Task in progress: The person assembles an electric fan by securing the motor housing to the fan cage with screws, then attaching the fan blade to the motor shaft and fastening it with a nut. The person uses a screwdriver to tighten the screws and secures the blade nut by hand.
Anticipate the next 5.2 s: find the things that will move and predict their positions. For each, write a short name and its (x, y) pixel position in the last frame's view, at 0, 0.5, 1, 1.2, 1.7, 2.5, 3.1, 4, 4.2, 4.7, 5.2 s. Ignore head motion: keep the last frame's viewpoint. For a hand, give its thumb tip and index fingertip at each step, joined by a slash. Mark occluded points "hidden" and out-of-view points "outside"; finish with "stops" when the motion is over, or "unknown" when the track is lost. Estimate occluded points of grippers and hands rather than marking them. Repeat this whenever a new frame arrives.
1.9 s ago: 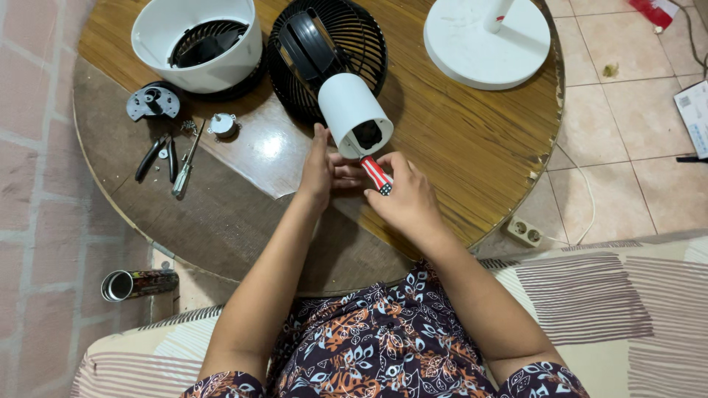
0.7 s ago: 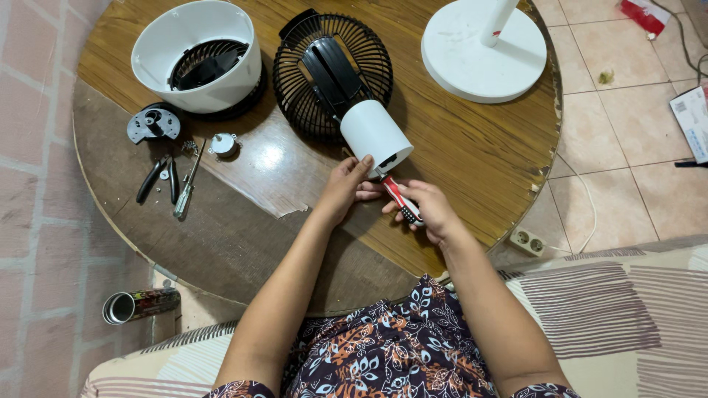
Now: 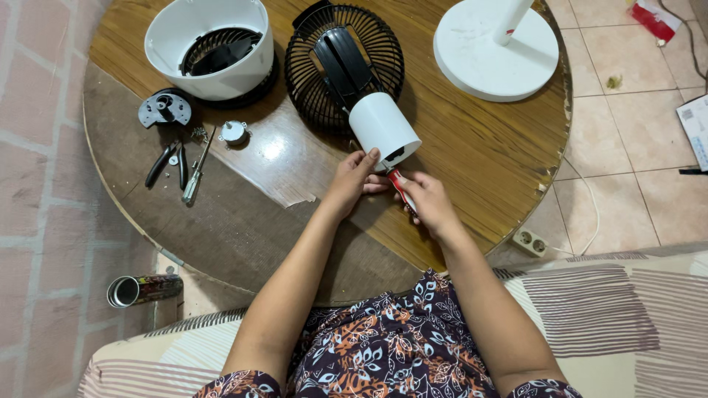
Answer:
right hand: (399, 179)/(400, 183) (400, 179)/(396, 183) (397, 191)/(408, 177) (397, 179)/(394, 186) (396, 188)/(410, 171) (395, 189)/(408, 176) (395, 180)/(401, 166) (388, 191)/(398, 169) (387, 190)/(394, 168) (385, 184)/(390, 169) (389, 178)/(385, 177)

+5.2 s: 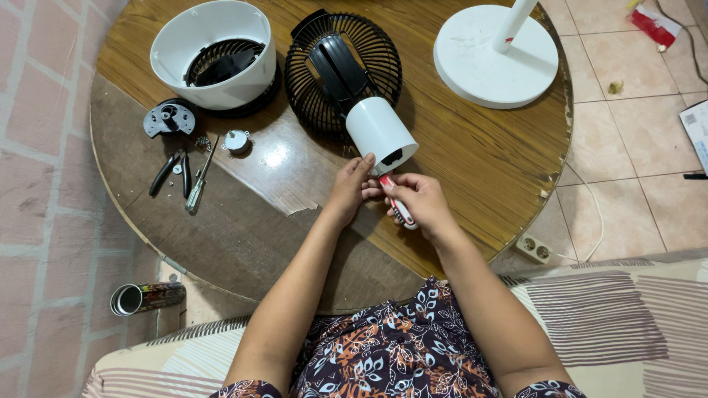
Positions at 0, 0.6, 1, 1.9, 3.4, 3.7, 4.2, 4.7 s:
red and white flag-pattern screwdriver: (395, 196) (393, 189) (397, 195) (398, 191) (454, 156) (448, 167) stops
left hand: (369, 156)/(377, 165) (370, 156)/(377, 163) (369, 156)/(377, 164) (369, 157)/(377, 163) (359, 163)/(357, 163) (263, 169)/(264, 171) (189, 193)/(197, 199) (184, 189)/(192, 197)
right hand: (388, 185)/(384, 184) (384, 196)/(396, 183) (396, 182)/(390, 183) (390, 192)/(392, 184) (439, 166)/(452, 145) (343, 175)/(344, 160) (215, 176)/(208, 168) (189, 145)/(188, 150)

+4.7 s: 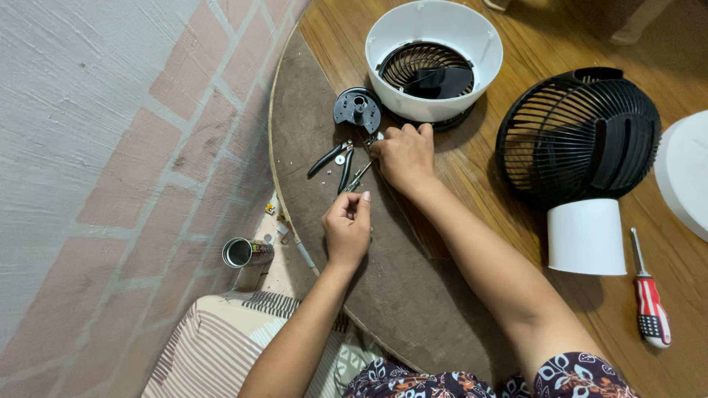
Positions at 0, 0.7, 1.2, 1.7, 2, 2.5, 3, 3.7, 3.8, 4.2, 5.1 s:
red and white flag-pattern screwdriver: (647, 293) (647, 293) (647, 293) (647, 293) (639, 290) (628, 292) (590, 299) (582, 294) (582, 294) (580, 295) (645, 309)
black fan cage with white motor housing: (580, 158) (580, 158) (580, 158) (580, 158) (580, 158) (580, 158) (580, 158) (580, 158) (580, 158) (580, 158) (577, 173)
small metal screw: hidden hidden (465, 230) hidden hidden hidden (522, 255) (522, 257) (523, 258) (524, 259) (620, 244)
left hand: (367, 195)/(368, 205) (368, 197)/(366, 203) (454, 225)/(464, 233) (527, 255)/(529, 257) (525, 249)/(526, 244) (508, 243)/(509, 239) (513, 253)/(517, 248) (517, 256)/(521, 252) (519, 256)/(523, 252) (522, 256)/(524, 254) (555, 262)/(541, 208)
right hand: (379, 151)/(375, 154) (380, 156)/(386, 155) (475, 235)/(482, 234) (610, 291)/(619, 285) (625, 294)/(653, 291) (616, 300)/(638, 291) (602, 319)/(604, 300) (591, 314)/(594, 295) (589, 317)/(595, 295) (585, 318)/(592, 296) (665, 330)/(647, 309)

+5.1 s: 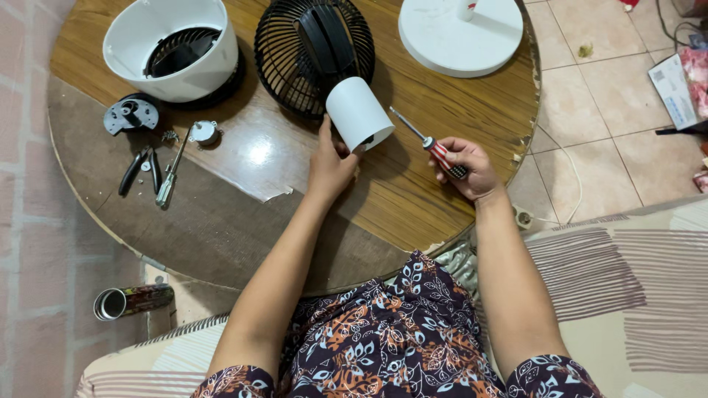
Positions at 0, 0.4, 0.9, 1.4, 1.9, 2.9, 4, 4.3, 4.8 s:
red and white flag-pattern screwdriver: (434, 148) (415, 156) (397, 141) (398, 140) (397, 139) (399, 136) (401, 144) stops
black fan cage with white motor housing: (322, 69) (327, 60) (327, 54) (326, 57) stops
small metal screw: (392, 108) (370, 127) hidden hidden hidden hidden hidden hidden hidden
left hand: (358, 151)/(323, 113) (352, 135)/(329, 97) (347, 119)/(326, 87) (350, 124)/(328, 91) (349, 129)/(328, 94) stops
right hand: (451, 155)/(437, 148) (429, 161)/(417, 150) (404, 143)/(395, 130) (405, 143)/(398, 131) (403, 139)/(398, 129) (396, 138)/(407, 128) (407, 133)/(398, 139) (395, 136)/(400, 132) (406, 136)/(396, 138)

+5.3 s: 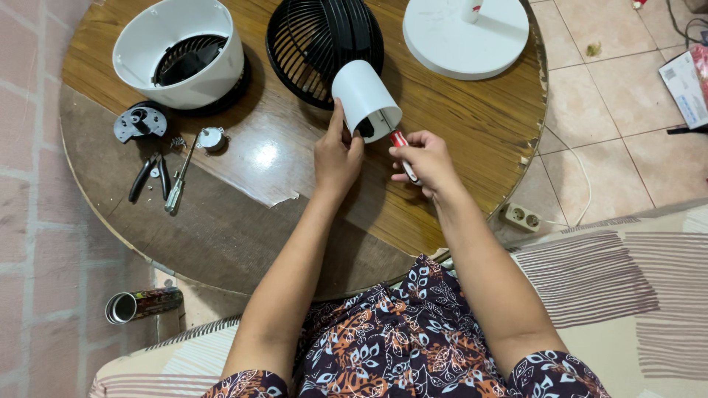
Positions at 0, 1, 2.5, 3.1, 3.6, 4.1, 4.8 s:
red and white flag-pattern screwdriver: (400, 144) (402, 150) (410, 160) (435, 140) (422, 133) (417, 131) (428, 143)
black fan cage with white motor housing: (331, 63) (331, 60) (329, 60) (327, 57) (318, 64) (320, 70) (318, 72)
left hand: (355, 134)/(336, 96) (355, 136)/(335, 98) (351, 133)/(331, 101) (338, 127)/(325, 112) (315, 129)/(313, 120) (323, 137)/(309, 110) (333, 152)/(314, 120)
right hand: (392, 148)/(399, 141) (400, 138)/(397, 143) (418, 151)/(405, 154) (435, 148)/(439, 133) (415, 147)/(429, 124) (393, 145)/(414, 111) (338, 150)/(317, 118)

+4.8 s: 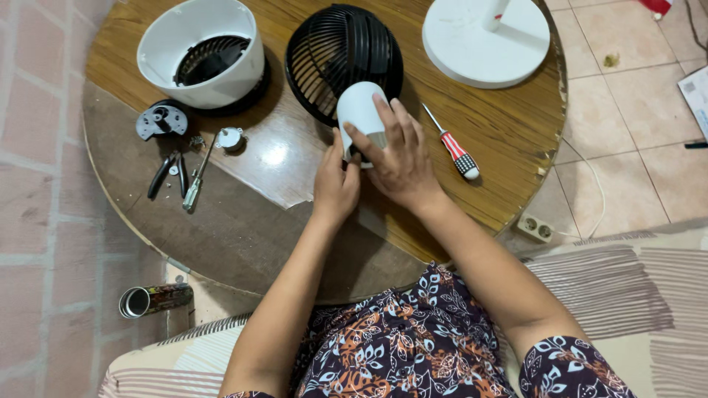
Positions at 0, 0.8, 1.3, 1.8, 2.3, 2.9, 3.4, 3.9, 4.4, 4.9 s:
black fan cage with white motor housing: (347, 77) (355, 75) (332, 84) (346, 86) (349, 98) (344, 117) (344, 123) stops
left hand: (356, 156)/(338, 124) (336, 152)/(321, 133) (318, 142)/(317, 133) (339, 139)/(328, 137) (331, 146)/(314, 132) (321, 163)/(302, 144) (309, 169)/(281, 144) (242, 169)/(216, 154) (198, 123)/(182, 113) (193, 88)/(198, 93)
right hand: (362, 154)/(346, 122) (376, 152)/(424, 112) (373, 157)/(413, 123) (382, 164)/(414, 130) (369, 189)/(397, 148) (371, 159)/(398, 128) (363, 167)/(368, 151) (293, 164)/(290, 149) (256, 146)/(234, 108) (258, 146)/(241, 106)

